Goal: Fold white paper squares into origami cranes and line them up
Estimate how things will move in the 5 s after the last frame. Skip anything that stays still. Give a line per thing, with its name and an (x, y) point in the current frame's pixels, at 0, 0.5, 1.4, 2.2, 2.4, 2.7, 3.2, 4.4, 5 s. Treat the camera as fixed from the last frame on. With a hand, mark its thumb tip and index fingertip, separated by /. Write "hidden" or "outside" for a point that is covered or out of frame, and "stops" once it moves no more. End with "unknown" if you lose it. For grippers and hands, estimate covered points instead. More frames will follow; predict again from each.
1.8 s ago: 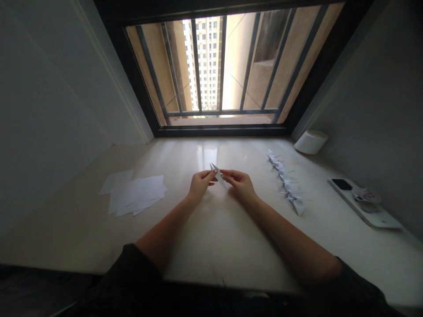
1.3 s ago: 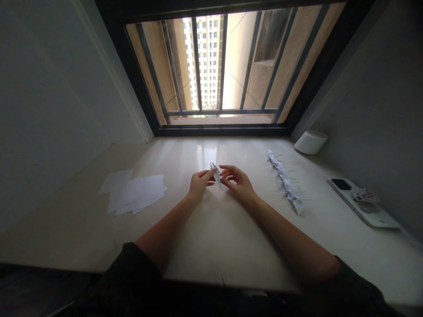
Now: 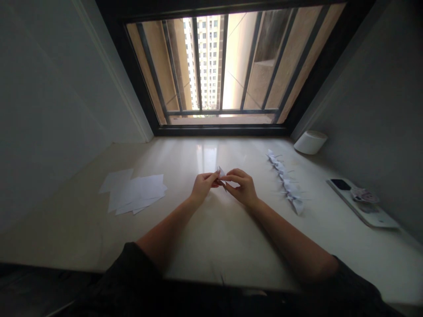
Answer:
left hand: (220, 171)/(222, 179) (220, 173)/(221, 184) (220, 172)/(223, 180) (219, 172)/(223, 176) (220, 173)/(223, 175) (220, 172)/(222, 174) (217, 170)/(219, 169) (216, 169)/(220, 173) (218, 171)/(221, 175)
right hand: (223, 183)/(219, 179) (222, 181)/(221, 181) (222, 178)/(226, 180) (225, 174)/(224, 174) (224, 175)/(225, 171) (223, 176)/(222, 172) (222, 176)/(221, 177) (224, 180)/(217, 174) (222, 181)/(219, 180)

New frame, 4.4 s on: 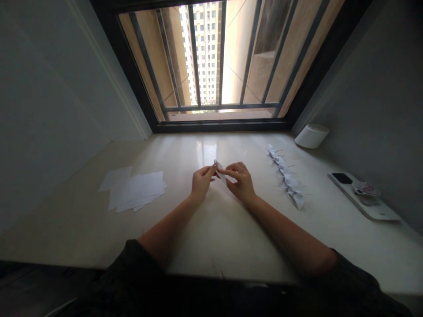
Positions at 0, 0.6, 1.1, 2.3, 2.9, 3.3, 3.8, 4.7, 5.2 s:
right hand: (223, 176)/(217, 170) (222, 177)/(218, 176) (221, 178)/(219, 176) (224, 170)/(224, 169) (225, 168)/(225, 169) (224, 170)/(223, 171) (225, 168)/(222, 166) stops

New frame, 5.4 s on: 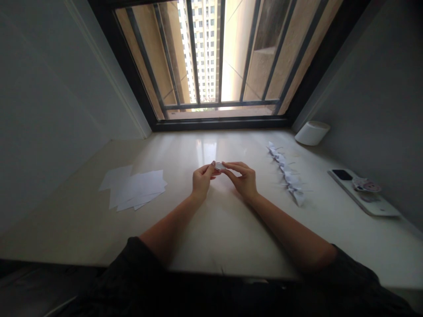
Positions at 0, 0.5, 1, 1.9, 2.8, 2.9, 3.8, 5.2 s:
left hand: (215, 163)/(219, 165) (219, 164)/(223, 165) (223, 168)/(220, 161) (222, 169)/(221, 165) (221, 167)/(217, 165) (221, 168)/(216, 163) (217, 165)/(219, 165) (225, 172)/(225, 175)

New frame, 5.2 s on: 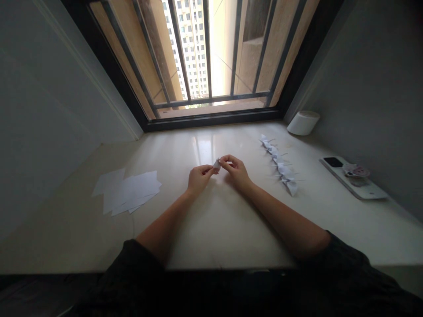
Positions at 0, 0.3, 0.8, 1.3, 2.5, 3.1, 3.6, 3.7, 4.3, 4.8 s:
partly folded white paper crane: (217, 165) (214, 163) (215, 162) (213, 162) (213, 162) (211, 162) stops

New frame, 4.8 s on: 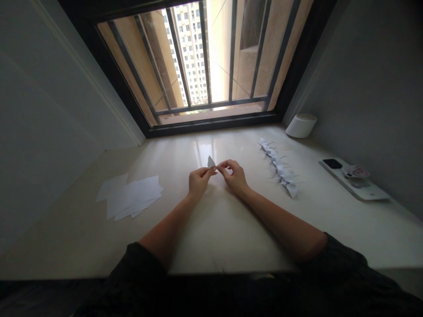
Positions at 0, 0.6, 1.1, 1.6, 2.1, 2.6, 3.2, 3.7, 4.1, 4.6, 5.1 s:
right hand: (219, 167)/(219, 169) (218, 166)/(219, 168) (224, 162)/(221, 157) (221, 165)/(220, 163) (222, 166)/(220, 166) (222, 167)/(221, 166) (222, 167)/(222, 167) (221, 166)/(219, 161) (221, 167)/(219, 164) (222, 165)/(223, 168) (222, 167)/(222, 168)

